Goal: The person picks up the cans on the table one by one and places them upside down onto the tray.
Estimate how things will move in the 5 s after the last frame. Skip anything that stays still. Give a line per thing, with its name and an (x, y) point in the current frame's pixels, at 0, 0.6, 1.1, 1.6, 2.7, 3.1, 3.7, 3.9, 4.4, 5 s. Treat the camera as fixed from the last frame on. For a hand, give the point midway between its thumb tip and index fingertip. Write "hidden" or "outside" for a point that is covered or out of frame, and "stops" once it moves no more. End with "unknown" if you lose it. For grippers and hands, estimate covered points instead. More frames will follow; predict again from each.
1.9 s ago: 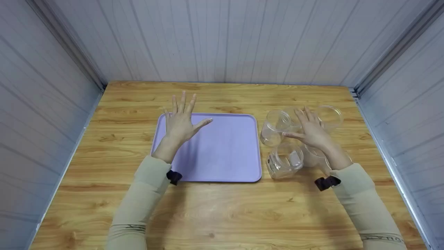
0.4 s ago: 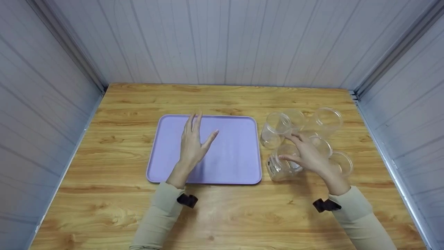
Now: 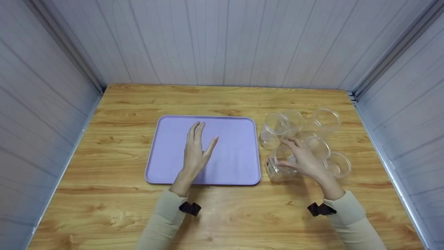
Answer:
clear square jar with label: (282, 165) (283, 164) (279, 164) (273, 161) (252, 157) (251, 158) (250, 157) (249, 158) (246, 156) (234, 152)
left hand: (208, 129) (212, 139) (214, 142) (221, 144) (231, 151) (233, 153) (234, 154) (234, 153) (230, 151) (225, 147)
right hand: (277, 151) (277, 153) (278, 153) (278, 150) (269, 148) (268, 149) (266, 150) (266, 149) (262, 149) (264, 145)

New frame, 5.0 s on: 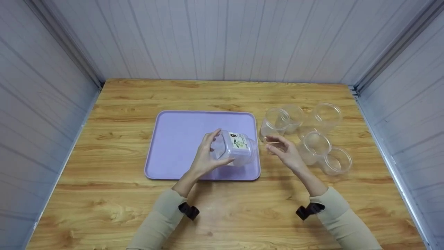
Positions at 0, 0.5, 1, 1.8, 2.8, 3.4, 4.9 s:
clear square jar with label: (234, 148) (221, 141) (209, 136) (191, 128) (175, 121) (169, 117) (169, 117)
left hand: (225, 143) (215, 134) (204, 128) (191, 120) (177, 111) (169, 108) (174, 103)
right hand: (265, 141) (268, 130) (268, 120) (268, 115) (266, 116) (266, 115) (266, 112)

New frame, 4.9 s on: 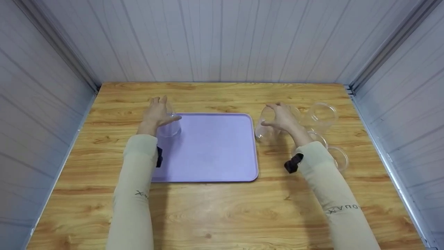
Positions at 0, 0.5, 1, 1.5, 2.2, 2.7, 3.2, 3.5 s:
clear round plastic jar: (268, 124) (267, 119) (261, 117) (255, 114) (247, 117) (242, 121) (238, 126) (237, 127)
left hand: (171, 106) (181, 100) (190, 97) (201, 101) (213, 108) (218, 111) (218, 115) (217, 115)
right hand: (262, 113) (263, 107) (262, 104) (260, 102) (259, 106) (259, 110) (256, 114) (255, 115)

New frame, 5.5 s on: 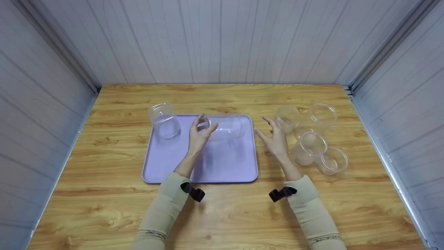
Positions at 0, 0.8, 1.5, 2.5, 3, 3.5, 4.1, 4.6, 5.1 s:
clear round plastic jar: (223, 128) (213, 127) (207, 124) (204, 123) stops
frosted round plastic jar: (309, 149) (309, 149) (309, 149) (309, 149) (309, 149) (309, 148) (309, 148) (305, 148) (299, 146)
left hand: (207, 117) (206, 113) (206, 110) (206, 110) (207, 109) (209, 109) (210, 109) (208, 103) (208, 100)
right hand: (257, 122) (273, 126) (287, 128) (294, 134) (296, 136) (298, 136) (300, 137) (298, 136) (295, 135)

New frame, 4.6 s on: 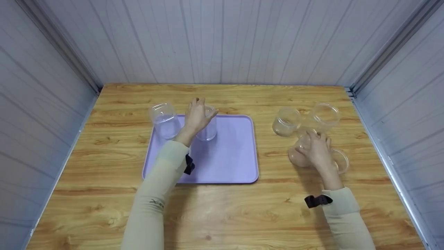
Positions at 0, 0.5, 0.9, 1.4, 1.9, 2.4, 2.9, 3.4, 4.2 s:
frosted round plastic jar: (307, 149) (300, 148) (293, 143) (284, 140) (270, 140) (261, 141) (256, 140) (252, 139) (250, 139)
left hand: (209, 103) (209, 100) (211, 102) (213, 104) (217, 109) (224, 113) (230, 119) (236, 125) (240, 128)
right hand: (299, 138) (296, 136) (293, 134) (286, 131) (275, 130) (269, 130) (267, 130) (264, 130) (263, 129)

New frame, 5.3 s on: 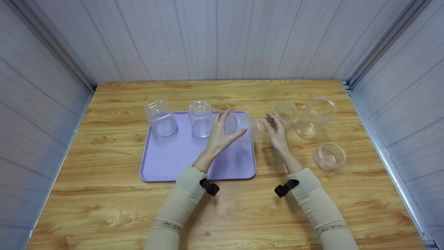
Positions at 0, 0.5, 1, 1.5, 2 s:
frosted round plastic jar: (242, 128) (239, 126) (237, 123) (234, 122) (235, 120)
right hand: (264, 116) (265, 112) (265, 109) (273, 107) (273, 106)

